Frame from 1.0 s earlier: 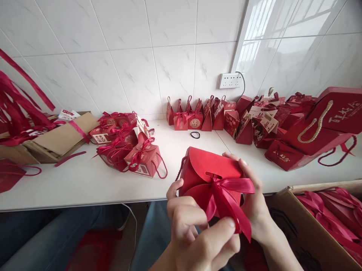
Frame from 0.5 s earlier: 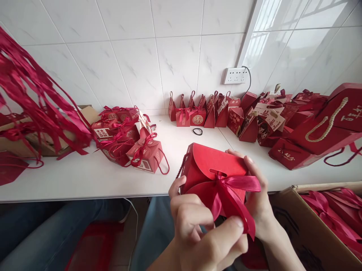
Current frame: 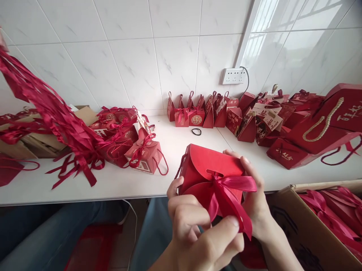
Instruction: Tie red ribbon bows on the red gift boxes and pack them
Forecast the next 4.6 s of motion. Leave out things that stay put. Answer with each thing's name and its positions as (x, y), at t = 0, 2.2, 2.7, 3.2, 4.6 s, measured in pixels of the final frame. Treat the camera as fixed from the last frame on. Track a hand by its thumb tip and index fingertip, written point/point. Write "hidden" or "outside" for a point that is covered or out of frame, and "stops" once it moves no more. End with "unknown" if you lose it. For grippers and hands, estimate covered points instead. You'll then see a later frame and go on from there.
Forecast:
red gift box with double-happiness label: (144, 157) (144, 157) (144, 157) (140, 156) (182, 133)
red satin ribbon: (142, 146) (142, 146) (142, 146) (138, 146) (181, 128)
left hand: (220, 212)/(231, 222) (211, 171)/(208, 167) (209, 177)/(209, 171) (150, 160)/(135, 151) (179, 146)/(178, 132)

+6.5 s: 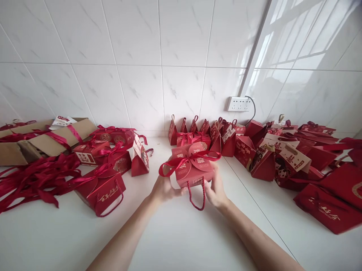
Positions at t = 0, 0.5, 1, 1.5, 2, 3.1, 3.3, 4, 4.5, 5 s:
red gift box with double-happiness label: (192, 167) (197, 185) (197, 185) (197, 185) (197, 185) (197, 185) (197, 185) (197, 185) (194, 193) (194, 197)
red satin ribbon: (189, 159) (192, 170) (190, 168) (191, 171) (191, 172) (191, 173) (191, 171) (192, 170) (193, 179) (191, 181)
left hand: (186, 187)/(184, 164) (175, 176)/(180, 170) (185, 172)/(181, 173) (184, 170)/(179, 172) (186, 176)/(184, 174) (184, 174)/(182, 175) (181, 170)/(179, 175) (155, 159)/(151, 155) (181, 175)/(172, 182) (175, 173)/(167, 178)
right hand: (204, 176)/(202, 161) (214, 163)/(207, 166) (199, 168)/(196, 169) (199, 166)/(200, 171) (201, 165)/(202, 171) (199, 168)/(198, 169) (203, 164)/(202, 168) (245, 150)/(228, 162) (202, 168)/(212, 174) (211, 174)/(221, 185)

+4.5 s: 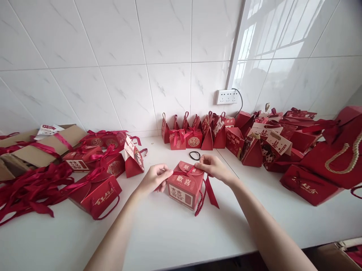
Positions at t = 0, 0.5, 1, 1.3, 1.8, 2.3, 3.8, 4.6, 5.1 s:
red gift box with double-happiness label: (186, 185) (184, 188) (187, 188) (187, 189) (188, 189) (188, 192) (187, 198) (179, 210) (180, 190)
red satin ribbon: (187, 173) (184, 175) (184, 176) (184, 178) (185, 178) (184, 176) (185, 177) (186, 196) (177, 184)
left hand: (174, 170)/(166, 178) (167, 169)/(160, 175) (170, 183)/(170, 191) (172, 182)/(162, 185) (169, 185)/(160, 187) (145, 168)/(142, 178) (169, 171)/(161, 180) (173, 185)/(174, 187) (175, 170)/(174, 173)
right hand: (193, 162)/(203, 167) (200, 166)/(212, 175) (197, 161)/(210, 173) (196, 167)/(204, 176) (199, 173)/(209, 180) (216, 153)/(219, 164) (196, 185)/(211, 189) (180, 180)/(178, 186) (182, 171)/(181, 172)

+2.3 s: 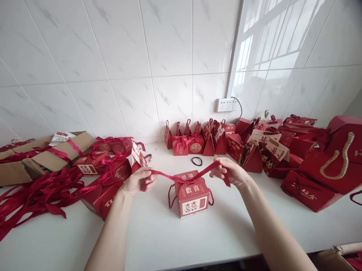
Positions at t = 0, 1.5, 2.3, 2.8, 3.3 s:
red gift box with double-happiness label: (192, 195) (191, 199) (184, 211) (184, 194) (184, 189)
red satin ribbon: (188, 181) (189, 182) (190, 201) (181, 190) (182, 183)
left hand: (152, 174)/(150, 183) (174, 176)/(166, 185) (178, 190)/(178, 192) (179, 176)/(178, 179) (177, 174)/(177, 176)
right hand: (216, 160)/(220, 170) (199, 190)/(213, 194) (184, 186)/(182, 191) (186, 177)/(184, 177) (185, 175)/(184, 175)

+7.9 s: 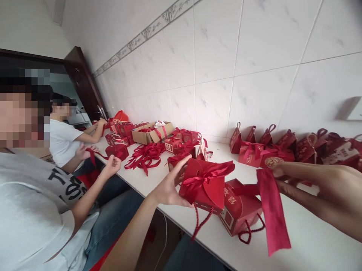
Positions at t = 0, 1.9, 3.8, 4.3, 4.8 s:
red gift box with double-happiness label: (240, 207) (240, 207) (240, 207) (233, 194) (227, 183)
red satin ribbon: (270, 197) (316, 163) (252, 141) (236, 125) (260, 158)
red gift box with bow and rope handles: (204, 184) (193, 165) stops
left hand: (195, 207)/(190, 153) (305, 179)/(294, 182) (245, 133)/(244, 138) (246, 134)/(237, 146) (247, 125)/(244, 139)

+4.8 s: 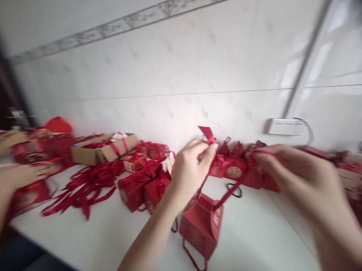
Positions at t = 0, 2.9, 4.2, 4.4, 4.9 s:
red gift box with double-happiness label: (202, 224) (222, 237) (235, 230) (235, 232) (243, 245)
red satin ribbon: (235, 184) (209, 172) (248, 151) (252, 156) (248, 169)
left hand: (217, 145)/(215, 161) (214, 142)/(204, 152) (240, 156)/(242, 153) (256, 169)/(251, 159) (258, 169)/(255, 171)
right hand: (251, 157)/(252, 162) (244, 152)/(246, 164) (253, 151)/(253, 168) (256, 152)/(257, 162) (260, 154)/(261, 134)

